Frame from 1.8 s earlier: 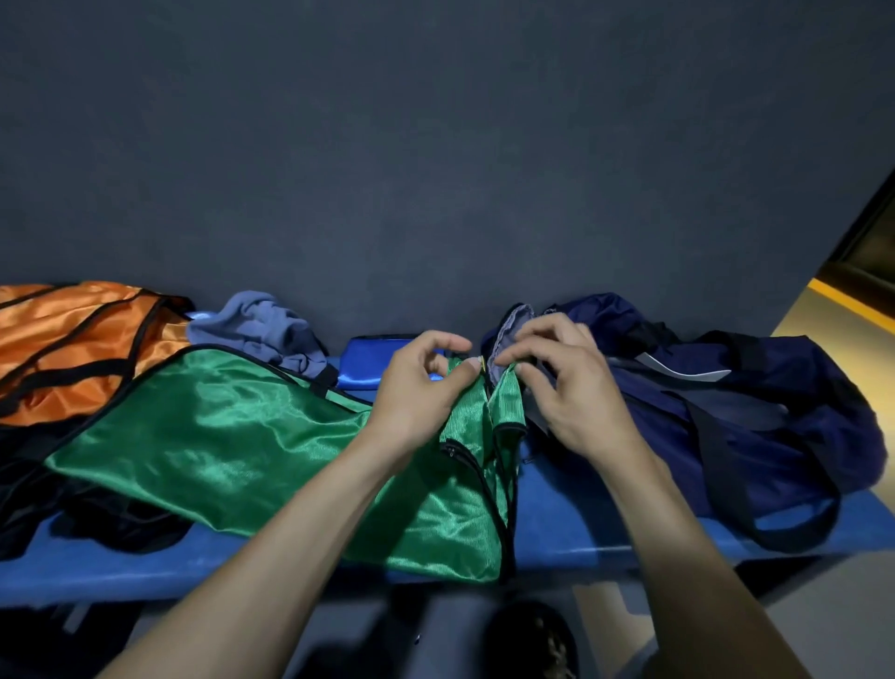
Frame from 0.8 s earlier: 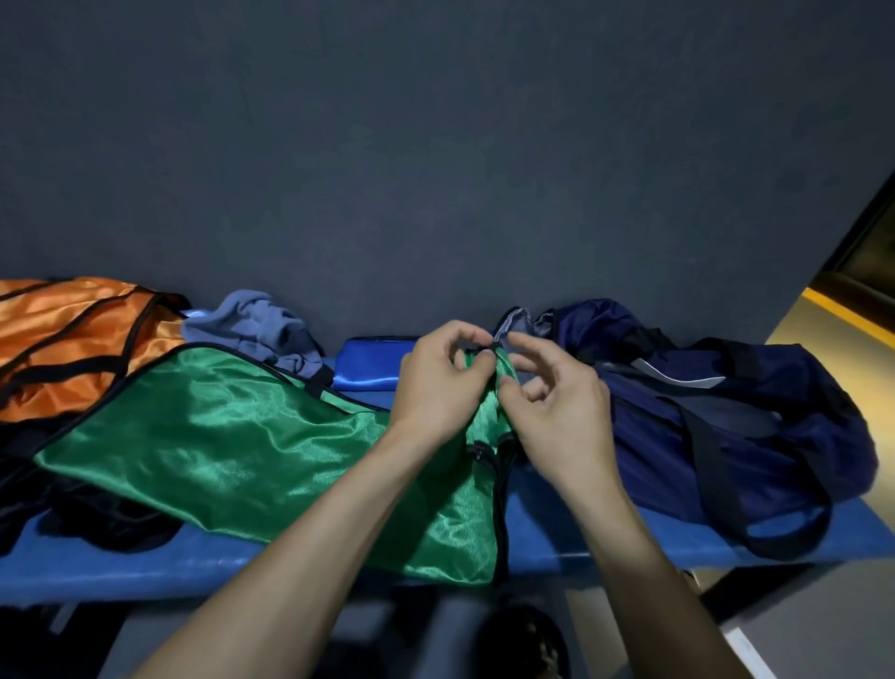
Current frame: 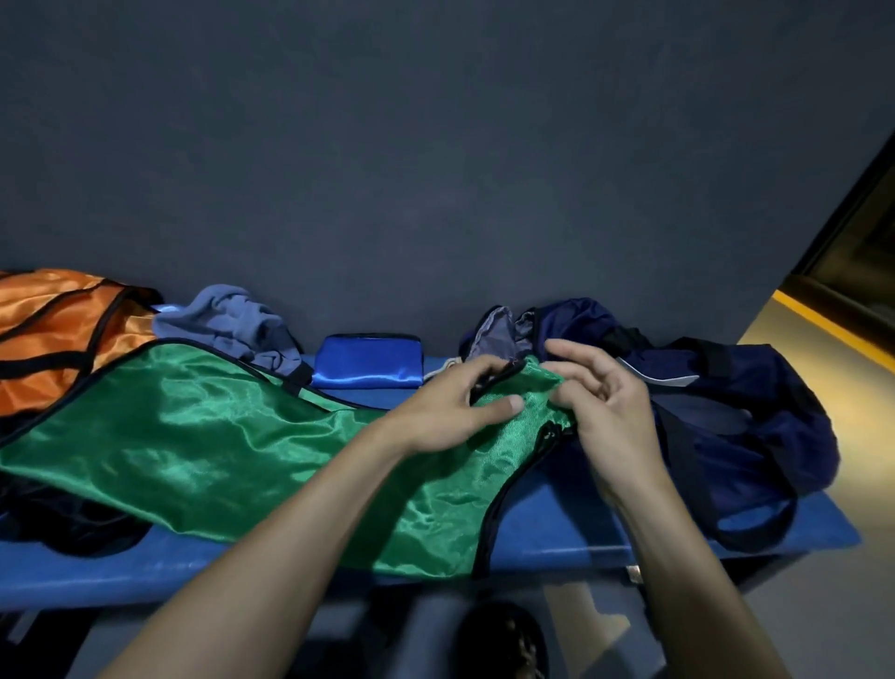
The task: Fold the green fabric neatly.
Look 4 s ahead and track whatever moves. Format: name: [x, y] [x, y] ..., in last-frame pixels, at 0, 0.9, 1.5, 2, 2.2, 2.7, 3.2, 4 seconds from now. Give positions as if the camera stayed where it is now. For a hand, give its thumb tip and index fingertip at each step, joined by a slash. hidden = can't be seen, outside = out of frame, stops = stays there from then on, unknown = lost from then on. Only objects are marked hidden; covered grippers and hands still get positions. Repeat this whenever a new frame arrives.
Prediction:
green satin bib with black trim: [273, 451] [369, 478] [366, 481] [363, 479] [365, 464] [377, 493] [396, 507] [366, 512]
left hand: [524, 401]/[519, 381] [371, 444]/[365, 430] [342, 417]/[348, 411] [338, 416]/[337, 410] [337, 387]/[328, 383] [446, 501]/[452, 444] [380, 472]/[381, 448] [389, 440]/[394, 422]
right hand: [554, 398]/[544, 349] [581, 382]/[578, 407] [603, 391]/[607, 421] [603, 390]/[603, 417] [603, 389]/[600, 414] [632, 376]/[624, 384] [641, 359]/[645, 396] [516, 315]/[519, 341]

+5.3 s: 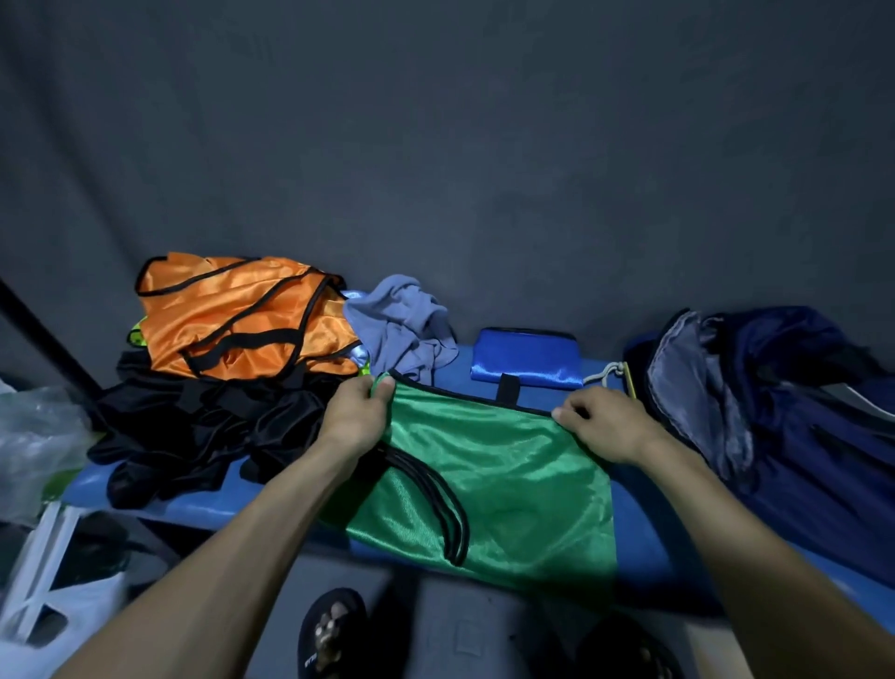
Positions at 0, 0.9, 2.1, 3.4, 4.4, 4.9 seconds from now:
green satin bib with black trim: [482, 483] [487, 490] [533, 490] [430, 465] [444, 486] [447, 478]
left hand: [389, 372]/[382, 405] [518, 506]/[509, 431] [521, 467]/[507, 405] [408, 413]/[393, 403] [362, 547]/[361, 532] [407, 608]/[422, 521]
right hand: [554, 407]/[584, 428] [555, 417]/[592, 449] [598, 433]/[596, 422] [412, 541]/[431, 497] [488, 585]/[477, 550] [499, 592]/[476, 558]

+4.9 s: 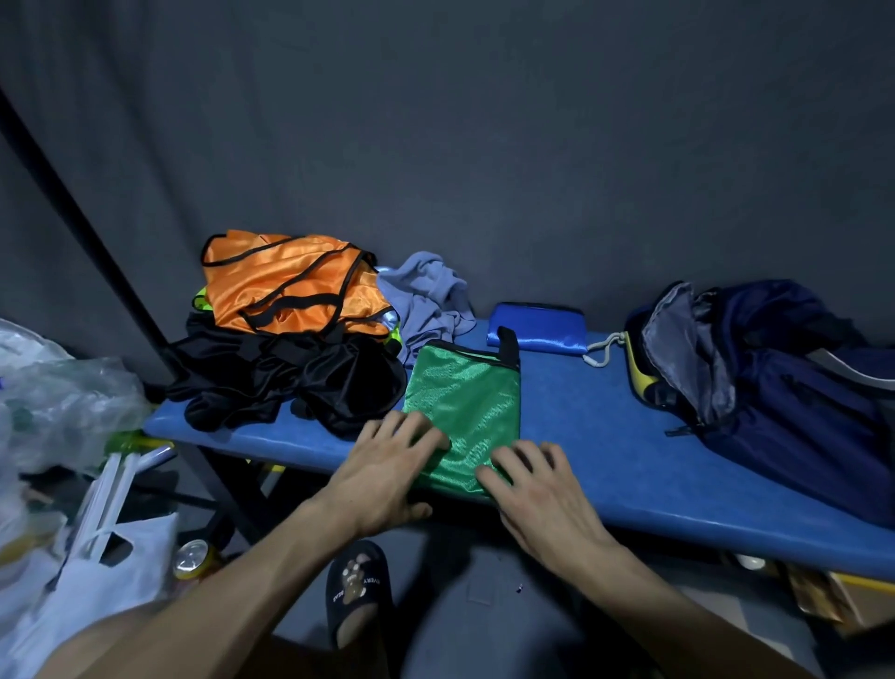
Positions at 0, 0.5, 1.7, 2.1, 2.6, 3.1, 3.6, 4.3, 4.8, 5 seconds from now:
green satin bib with black trim: [466, 413] [477, 394] [508, 403] stops
left hand: [431, 515]/[444, 447] [432, 428]/[438, 417] [483, 351]/[477, 358] [485, 354]/[477, 361] [473, 336]/[454, 349] [483, 421]/[455, 410] [490, 456]/[482, 444] [508, 477]/[533, 443] [490, 493]/[514, 445] [454, 491]/[477, 435]
right hand: [508, 506]/[489, 476] [518, 383]/[512, 379] [556, 452]/[557, 431] [549, 463]/[572, 451] [549, 474]/[557, 466] [517, 466]/[524, 450] [530, 473]/[541, 461] [548, 499]/[535, 486] [533, 448]/[540, 436] [531, 448]/[527, 453]

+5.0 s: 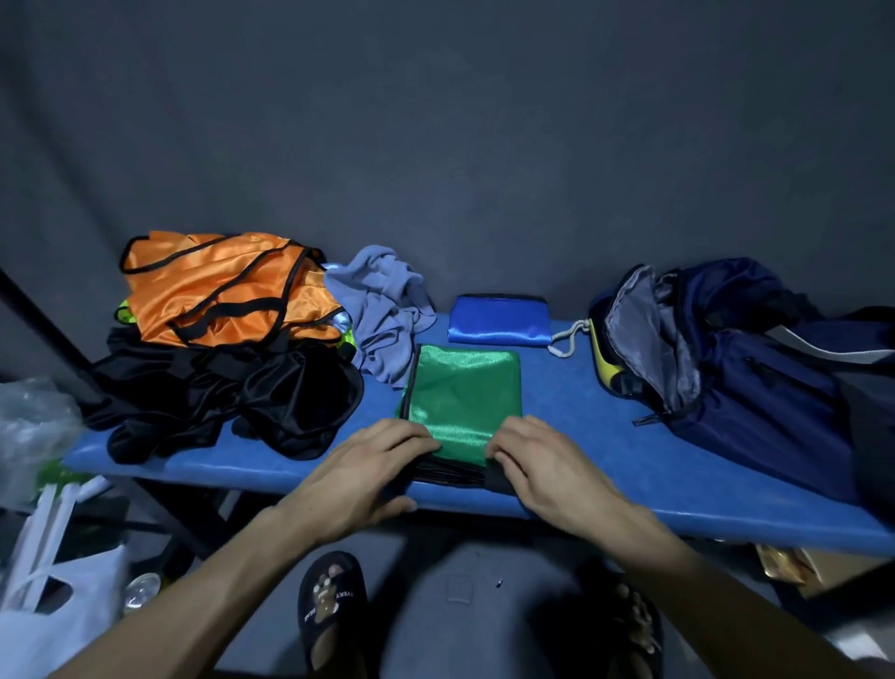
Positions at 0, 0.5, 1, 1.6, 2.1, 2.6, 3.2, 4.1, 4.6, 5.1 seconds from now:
green satin bib with black trim: [466, 409] [460, 421] [465, 418] [470, 367] [460, 342] [462, 335] [479, 344] [509, 251] stops
left hand: [418, 506]/[439, 444] [424, 498]/[438, 446] [449, 473]/[434, 459] [446, 367]/[441, 390] [441, 368]/[432, 356] [430, 349]/[407, 368] [449, 364]/[444, 372] [474, 281]/[477, 285] [484, 278]/[474, 283] [490, 312]/[493, 302]
right hand: [496, 455]/[492, 459] [505, 467]/[505, 463] [529, 476]/[525, 471] [500, 363]/[521, 392] [499, 365]/[505, 371] [505, 362]/[514, 375] [499, 356]/[514, 369] [532, 282]/[539, 287] [513, 304]/[514, 294] [506, 317]/[516, 316]

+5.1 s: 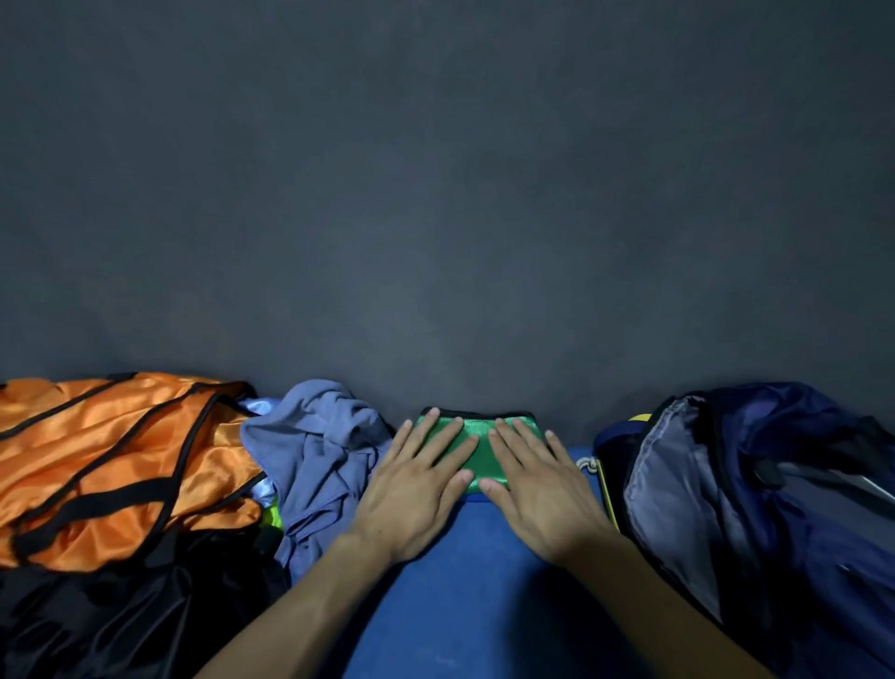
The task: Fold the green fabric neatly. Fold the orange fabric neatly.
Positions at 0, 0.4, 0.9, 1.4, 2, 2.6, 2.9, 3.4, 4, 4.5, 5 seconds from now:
green satin bib with black trim: [475, 448] [481, 450] [474, 461] [481, 466] [414, 637] stops
orange satin bib with black trim: [119, 469] [119, 469] [119, 469] [119, 469] [119, 448] [88, 502] [247, 598] [347, 559] [304, 593] [505, 625] [497, 610]
left hand: [464, 467]/[469, 439] [458, 459]/[469, 426] [440, 441]/[455, 423] [466, 460]/[469, 426] [183, 485]/[135, 431] [223, 533]/[229, 500] outside/[448, 602] [291, 543]/[299, 541] [183, 417]/[265, 511] outside/[429, 468] [367, 493]/[355, 444]
right hand: [486, 471]/[500, 452] [481, 483]/[497, 425] [483, 482]/[509, 422] [482, 485]/[509, 422] [415, 551]/[438, 479] [338, 588]/[312, 556] [455, 505]/[374, 538] [597, 438]/[506, 447] [500, 556]/[493, 468] [544, 469]/[521, 490] [598, 476]/[584, 512]

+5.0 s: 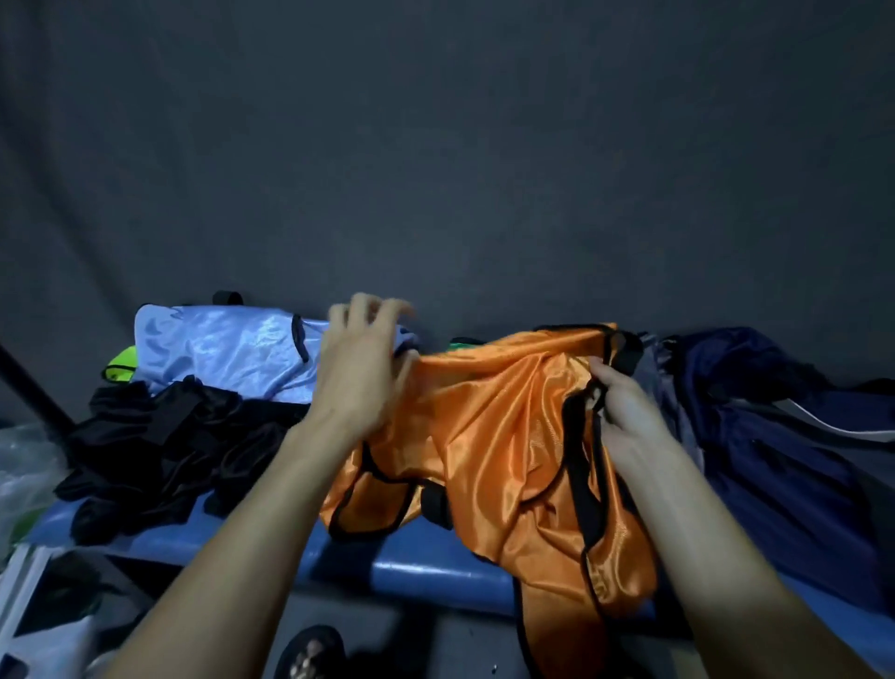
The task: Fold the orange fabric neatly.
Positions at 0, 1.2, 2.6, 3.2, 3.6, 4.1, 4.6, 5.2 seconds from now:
orange satin bib with black trim: [503, 455] [510, 494] [501, 472] [484, 477] [497, 438] [280, 547] [365, 569] [428, 448]
left hand: [422, 356]/[415, 325] [447, 449]/[457, 425] [509, 403]/[501, 421] [489, 410]/[468, 425] [437, 338]/[412, 365] [351, 94]/[275, 115] [332, 300]/[244, 312] [136, 307]/[41, 314]
right hand: [580, 356]/[566, 365] [552, 543]/[528, 494] [551, 393]/[561, 396] [506, 383]/[524, 417] [576, 190]/[591, 247] [386, 281]/[365, 271] outside outside

